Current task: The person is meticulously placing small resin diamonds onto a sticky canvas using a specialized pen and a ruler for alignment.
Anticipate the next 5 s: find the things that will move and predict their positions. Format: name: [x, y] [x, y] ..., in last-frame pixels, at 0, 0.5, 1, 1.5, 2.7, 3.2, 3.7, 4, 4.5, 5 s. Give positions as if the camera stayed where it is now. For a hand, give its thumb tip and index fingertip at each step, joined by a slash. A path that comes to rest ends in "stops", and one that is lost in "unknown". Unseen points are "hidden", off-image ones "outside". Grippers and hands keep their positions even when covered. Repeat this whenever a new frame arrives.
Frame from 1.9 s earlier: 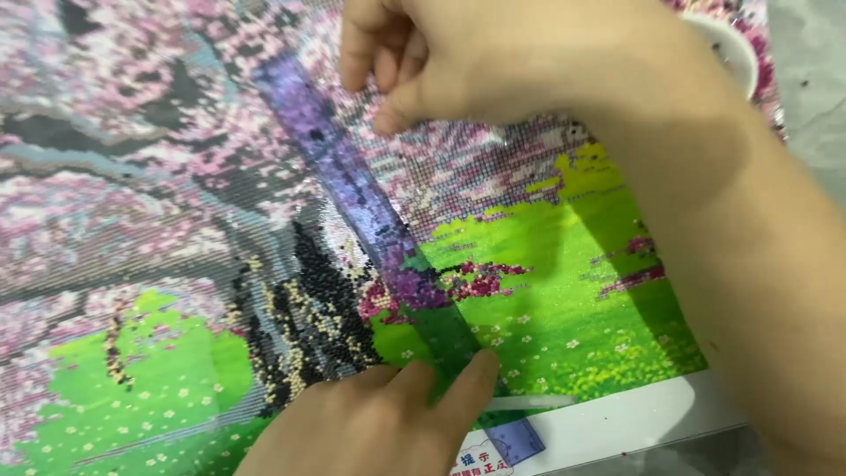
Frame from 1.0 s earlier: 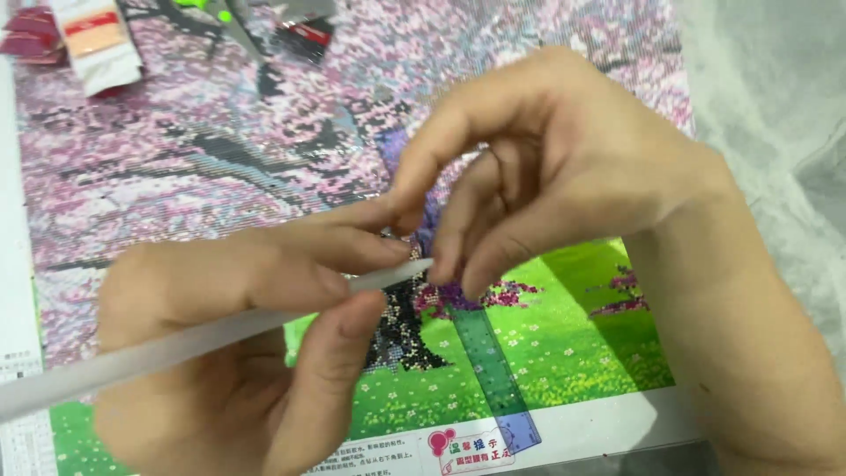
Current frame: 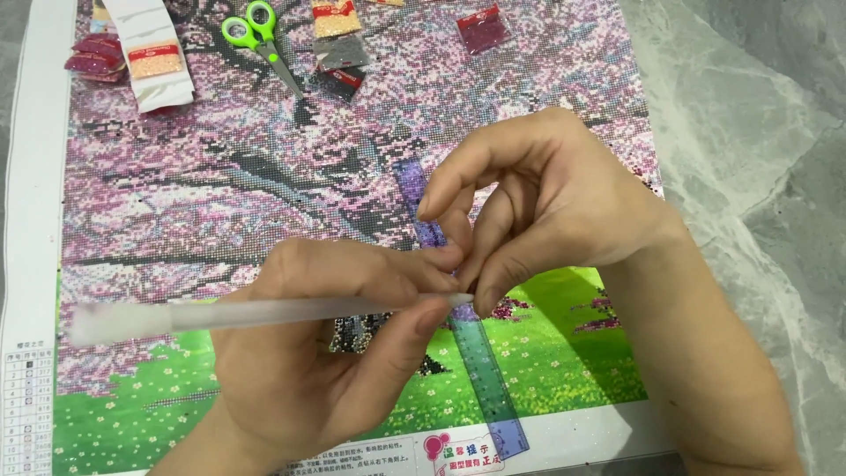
translucent white diamond painting pen: [271, 312] [263, 274] [281, 317] [206, 357] [121, 314] [143, 308] [136, 309] [141, 308] [105, 316] [228, 334]
left hand: [433, 314]/[403, 284] [418, 308]/[396, 292] [421, 327]/[415, 308] [373, 391]/[342, 356] [187, 310]/[186, 301] [201, 303]/[199, 298] [199, 302]/[193, 296] [203, 302]/[196, 297] [186, 307]/[181, 306] [341, 354]/[327, 344]
right hand: [483, 301]/[431, 216] [494, 320]/[426, 229] [485, 330]/[419, 230] [500, 294]/[456, 201] [557, 204]/[517, 178] unknown

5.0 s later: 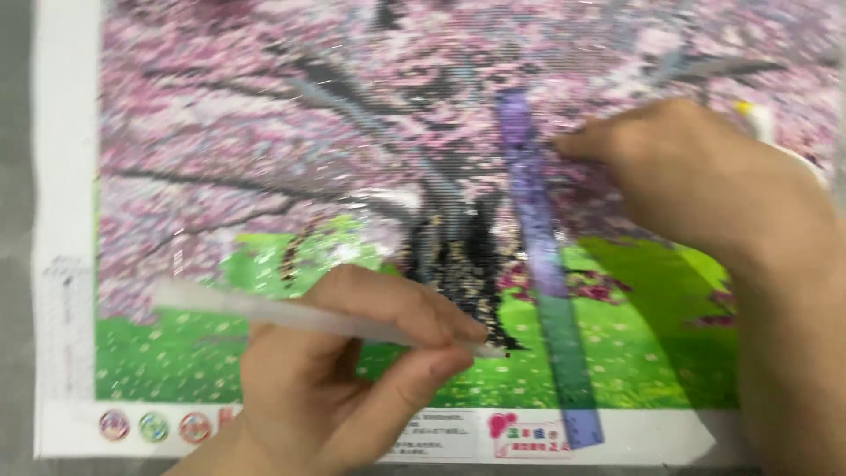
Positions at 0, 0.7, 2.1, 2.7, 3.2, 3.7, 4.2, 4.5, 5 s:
translucent white diamond painting pen: [330, 320] [647, 248] [635, 251] [612, 235] [282, 162] [268, 181] stops
transparent blue ruler: [546, 268] [546, 268] [546, 268] [546, 268] [552, 287] [543, 265] [526, 316] [542, 310] [531, 294]
left hand: [457, 348]/[441, 334] [734, 288]/[718, 273] [687, 281]/[683, 271] [684, 275]/[677, 263] [297, 213]/[260, 186] [333, 309]/[327, 253] [508, 474]/[527, 415] [521, 402]/[549, 360] [515, 389]/[544, 335]
right hand: [644, 172]/[568, 148] [684, 156]/[669, 165] [691, 146]/[604, 141] [738, 146]/[645, 95] [585, 183]/[564, 183] [554, 191]/[595, 172] [707, 304]/[679, 271] [669, 312]/[640, 260] [750, 363]/[655, 300]

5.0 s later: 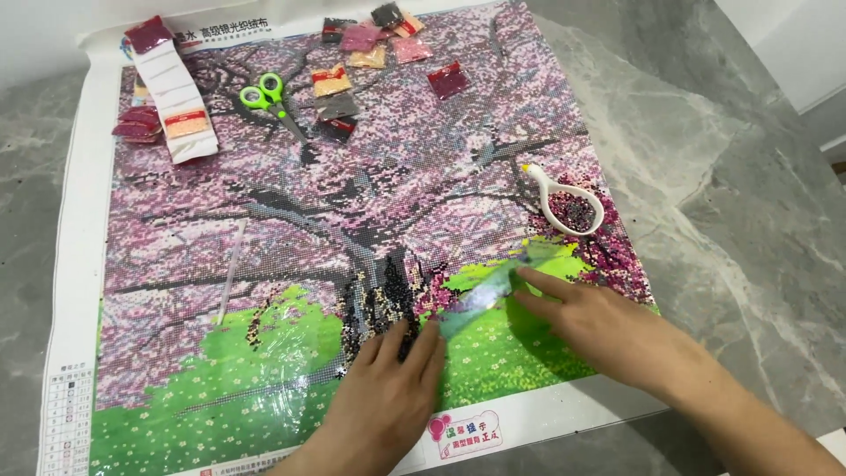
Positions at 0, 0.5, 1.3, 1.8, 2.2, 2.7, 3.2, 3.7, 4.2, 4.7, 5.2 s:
transparent blue ruler: [451, 324] [451, 327] [472, 338] [475, 340] [471, 343] [477, 332] [470, 341] [462, 340] [443, 338] [455, 319] [454, 318]
left hand: [431, 384]/[441, 336] [433, 383]/[445, 347] [500, 336]/[497, 313] [496, 321]/[485, 325] [506, 293]/[505, 281] [481, 344]/[467, 351] [473, 403]/[449, 407] [435, 393]/[423, 403] [455, 403]/[447, 401] [475, 323]/[468, 320] [439, 354]/[424, 368]
right hand: [585, 323]/[514, 295] [577, 321]/[502, 292] [572, 317]/[510, 299] [582, 304]/[511, 273] [551, 305]/[517, 291] [579, 308]/[499, 283] [560, 321]/[487, 306] [566, 316]/[478, 289] [547, 313]/[481, 278] [557, 301]/[481, 283] [561, 300]/[482, 278]

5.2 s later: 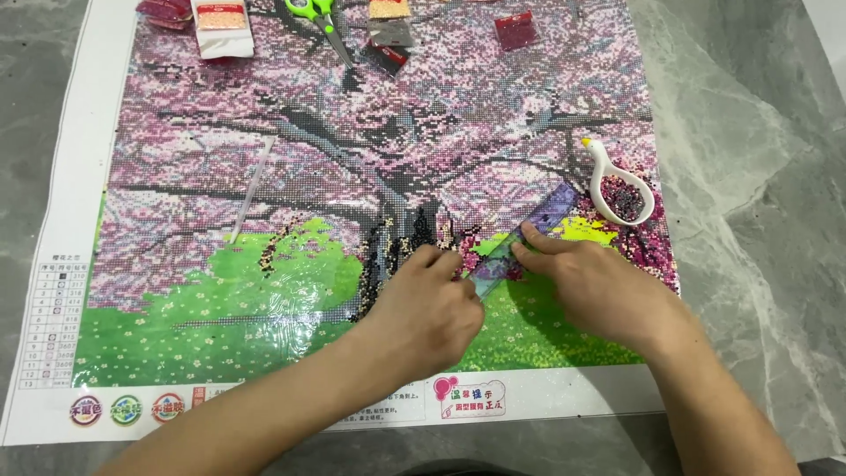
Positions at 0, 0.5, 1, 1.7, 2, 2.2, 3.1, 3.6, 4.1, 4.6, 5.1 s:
translucent white diamond painting pen: [251, 192] [251, 192] [251, 192] [251, 192] [251, 192] [251, 192] [251, 192] [251, 192] [248, 120] outside [280, 92]
transparent blue ruler: [477, 283] [463, 296] [449, 286] [424, 260] [427, 253] [430, 256] [427, 277] [440, 342] stops
left hand: [462, 315]/[443, 326] [440, 343]/[423, 355] [377, 320]/[377, 333] [391, 304]/[401, 310] [436, 277]/[432, 286] [408, 286]/[404, 296] [317, 337]/[333, 351] [220, 263]/[244, 302] [222, 225]/[212, 209] [236, 42]/outside [351, 112]/[324, 83]
right hand: [595, 284]/[515, 247] [593, 288]/[513, 250] [592, 306]/[500, 260] [540, 285]/[473, 241] [537, 272]/[480, 258] [531, 270]/[476, 254] [558, 298]/[477, 263] [493, 349]/[463, 312] [433, 302]/[417, 279] [412, 105]/[388, 53] [423, 129]/[402, 68]

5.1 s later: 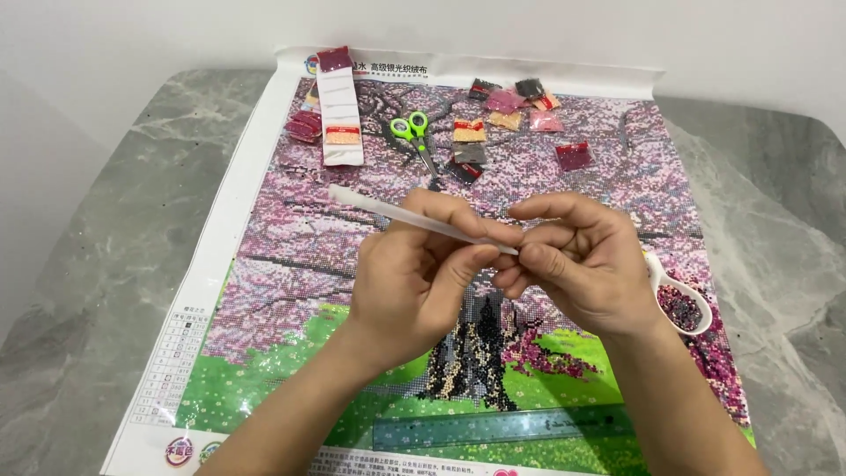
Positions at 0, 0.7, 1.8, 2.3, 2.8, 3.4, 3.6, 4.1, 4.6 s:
translucent white diamond painting pen: [423, 222] [433, 227] [422, 230] [425, 230] [416, 233] [416, 233] [414, 234] [334, 261] [337, 300]
left hand: [491, 252]/[478, 234] [499, 258]/[489, 244] [494, 259]/[482, 245] [501, 265]/[486, 249] [495, 262]/[478, 244] [492, 258]/[475, 243] [491, 256]/[474, 241] [430, 284]/[413, 269] [368, 313]/[364, 304]
right hand: [527, 258]/[512, 213] [529, 252]/[518, 210] [529, 258]/[518, 217] [534, 257]/[523, 216] [532, 258]/[520, 217] [530, 261]/[516, 218] [530, 262]/[516, 220] [556, 241]/[545, 205] [504, 271]/[485, 256]

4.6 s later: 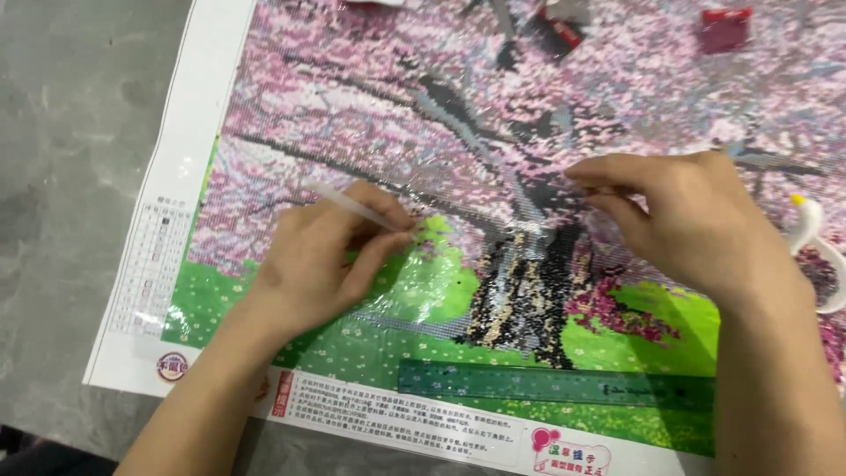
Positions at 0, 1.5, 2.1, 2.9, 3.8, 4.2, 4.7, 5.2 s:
translucent white diamond painting pen: [364, 212] [387, 225] stops

